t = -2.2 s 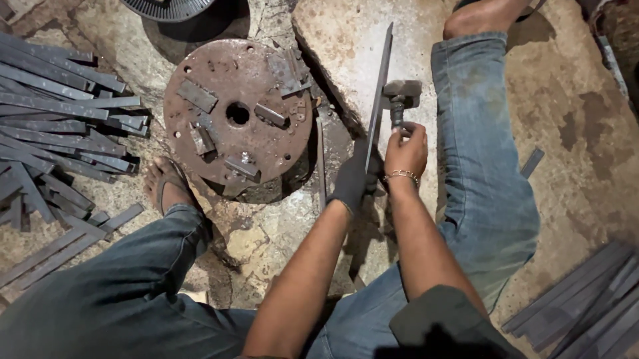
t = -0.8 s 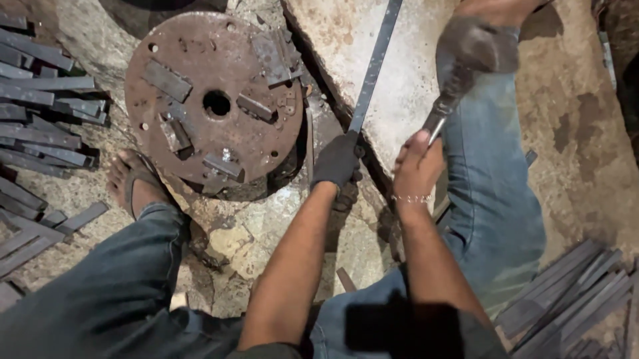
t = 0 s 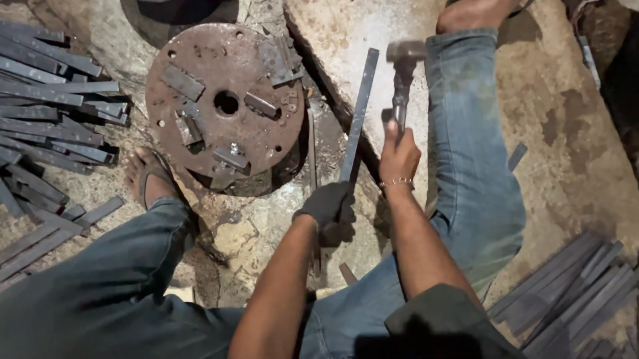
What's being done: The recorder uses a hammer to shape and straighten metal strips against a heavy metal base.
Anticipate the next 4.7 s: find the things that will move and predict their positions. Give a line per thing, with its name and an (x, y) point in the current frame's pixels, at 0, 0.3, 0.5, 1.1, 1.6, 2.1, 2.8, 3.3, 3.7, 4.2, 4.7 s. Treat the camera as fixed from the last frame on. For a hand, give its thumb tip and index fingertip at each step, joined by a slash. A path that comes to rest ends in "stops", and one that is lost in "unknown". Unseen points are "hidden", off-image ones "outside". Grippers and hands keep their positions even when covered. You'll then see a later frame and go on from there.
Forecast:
metal-handled hammer: (400, 100) (401, 106) (402, 126) (400, 121) (410, 95) (392, 86) (402, 107) (400, 116) (400, 119) (396, 120) (398, 125)
flat grey metal strip: (358, 120) (361, 136) (365, 108) (386, 83) (360, 109) (359, 120) (361, 107) (374, 78) (379, 78) (376, 77) (361, 106)
left hand: (349, 183)/(351, 196) (353, 197)/(352, 209) (355, 168)/(357, 183) (373, 116)/(393, 137) (355, 175)/(363, 191) (361, 199)/(364, 216) (359, 179)/(361, 195) (370, 105)/(384, 132) (368, 114)/(387, 138) (366, 120)/(383, 143) (352, 172)/(360, 187)
right hand: (388, 122)/(392, 134) (389, 124)/(391, 141) (393, 131)/(391, 150) (390, 133)/(376, 139) (399, 117)/(391, 137) (381, 105)/(387, 118) (392, 120)/(398, 137) (391, 130)/(379, 133) (389, 130)/(376, 134) (383, 134)/(388, 145) (381, 138)/(397, 133)

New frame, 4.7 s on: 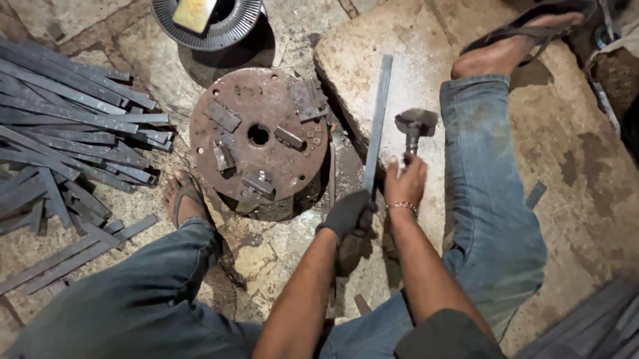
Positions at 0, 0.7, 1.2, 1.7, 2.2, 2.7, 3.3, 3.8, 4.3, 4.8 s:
flat grey metal strip: (377, 128) (379, 149) (232, 141) (73, 134) stops
flat grey metal strip: (535, 195) (535, 195) (535, 195) (535, 195) (535, 195) (535, 195) (535, 195) (535, 195) (554, 231) (408, 155)
long rusty metal bar: (332, 197) hidden hidden hidden (322, 203) (329, 206) (345, 215) (339, 215) (350, 213) (362, 176)
left hand: (367, 191)/(374, 206) (337, 204)/(341, 215) (323, 204)/(325, 210) (323, 204)/(325, 208) (323, 201)/(319, 205) (329, 202)/(328, 200) (350, 221)/(336, 219) (346, 217)/(330, 206) (353, 215)/(342, 201) (368, 155)/(362, 140)
right hand: (394, 162)/(410, 158) (376, 186)/(375, 182) (253, 194)/(265, 168) (275, 201)/(282, 181) (319, 197)/(329, 188) (319, 197)/(336, 187) (550, 223)/(559, 223) (538, 216)/(544, 214) (549, 240)/(555, 231) (402, 179)/(408, 161)

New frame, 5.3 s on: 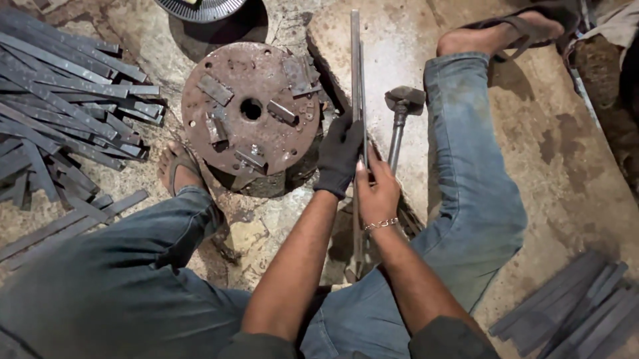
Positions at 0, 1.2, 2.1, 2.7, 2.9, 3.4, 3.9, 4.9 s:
metal-handled hammer: (395, 140) (395, 140) (395, 140) (395, 140) (395, 140) (399, 143) (397, 120) (375, 114)
flat grey metal strip: (363, 125) (361, 125) (364, 146) (363, 127) (364, 112) (364, 81) (370, 78) (359, 93)
long rusty metal bar: (356, 140) (353, 143) (338, 169) (317, 191) (319, 155) stops
left hand: (359, 124)/(351, 114) (349, 119)/(349, 117) (342, 153)/(334, 149) (324, 199)/(313, 200) (334, 176)/(327, 175) (356, 137)/(355, 143) (359, 133)/(356, 135) (349, 166)/(348, 169)
right hand: (360, 166)/(369, 146) (364, 168)/(367, 146) (356, 168)/(371, 145) (355, 148)/(372, 136) (356, 137)/(373, 125) (388, 161)/(402, 162) (387, 142)/(398, 146) (378, 130)/(388, 140)

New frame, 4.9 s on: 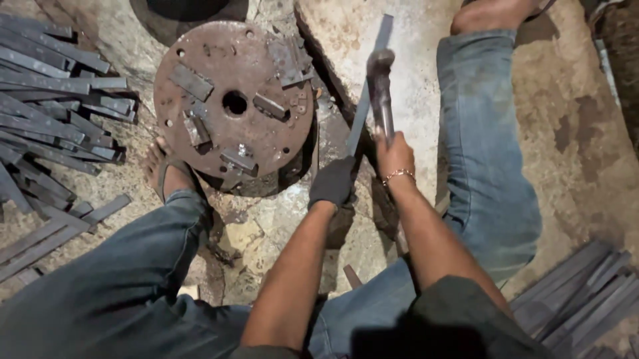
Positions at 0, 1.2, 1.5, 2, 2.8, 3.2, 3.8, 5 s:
metal-handled hammer: (383, 110) (408, 141) (398, 135) (407, 106) (407, 115) (413, 114) (413, 114) (467, 99)
flat grey metal strip: (366, 92) (392, 66) (377, 84) (374, 103) (378, 101) (401, 115) (386, 92) (380, 81)
left hand: (352, 171)/(351, 172) (368, 132)/(365, 138) (360, 151)/(359, 151) (360, 170)/(358, 177) (374, 154)/(373, 172) (361, 122)/(362, 135) (364, 136)/(372, 160) (359, 135)/(366, 159)
right hand: (386, 130)/(397, 139) (392, 162)/(399, 170) (391, 154)/(400, 160) (393, 127)/(401, 139) (388, 133)/(412, 118) (396, 115)/(402, 111) (388, 125)/(388, 114) (433, 124)/(435, 119)

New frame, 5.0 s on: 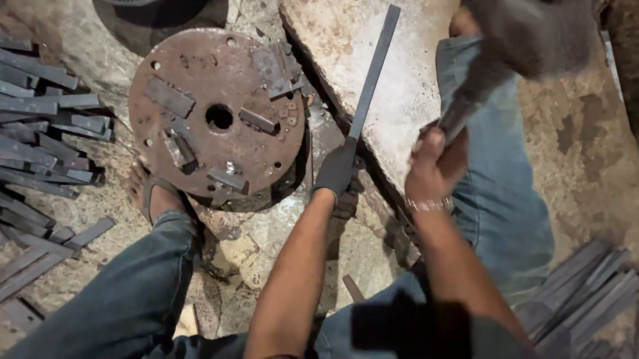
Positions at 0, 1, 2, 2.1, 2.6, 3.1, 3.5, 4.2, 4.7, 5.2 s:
metal-handled hammer: (464, 105) (471, 107) (429, 130) (416, 121) (396, 94) (396, 124) (390, 116) (429, 93) (396, 97) (396, 114)
flat grey metal strip: (371, 80) (367, 95) (376, 81) (372, 84) (364, 110) (376, 75) (382, 68) (362, 95) (363, 111) (371, 94)
left hand: (351, 138)/(359, 162) (346, 153)/(355, 180) (352, 138)/(359, 164) (353, 143)/(355, 162) (347, 163)/(357, 191) (364, 118)/(376, 136) (372, 98)/(391, 120) (347, 173)/(343, 179) (349, 193)/(350, 195) (359, 141)/(360, 162)
right hand: (429, 132)/(430, 124) (438, 131)/(424, 140) (397, 150)/(407, 152) (391, 143)/(402, 145) (389, 120)/(398, 129) (379, 140)/(381, 151) (383, 136)/(372, 140) (397, 125)/(405, 131) (387, 119)/(402, 129) (385, 135)/(410, 127)

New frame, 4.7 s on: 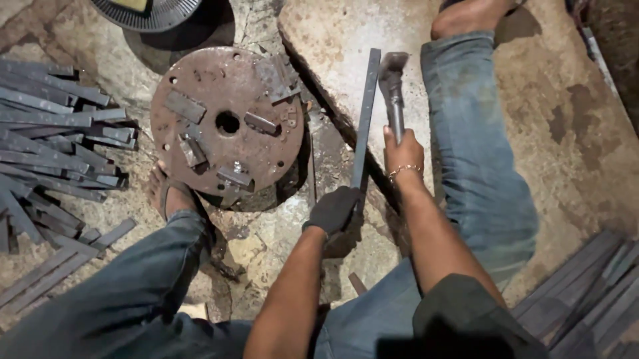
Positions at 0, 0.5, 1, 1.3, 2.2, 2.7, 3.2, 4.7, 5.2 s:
metal-handled hammer: (395, 108) (396, 122) (396, 117) (396, 117) (399, 123) (394, 120) (340, 120) (264, 158) (281, 142)
flat grey metal strip: (365, 122) (370, 102) (434, 97) (391, 107) (355, 100) (315, 105) (253, 133) (233, 137) (235, 136)
left hand: (356, 198)/(357, 200) (361, 144)/(363, 165) (353, 134)/(338, 123) (355, 162)/(364, 191) (342, 127)/(375, 134) (285, 145)/(292, 156) (219, 193)/(225, 183) (210, 184)/(213, 191) (207, 179)/(213, 192)
right hand: (388, 127)/(403, 136) (387, 142)/(410, 134) (404, 110)/(411, 112) (387, 112)/(393, 117) (390, 139)/(408, 130) (387, 136)/(402, 130) (338, 141)/(347, 138) (280, 171)/(294, 157) (291, 164)/(302, 155)

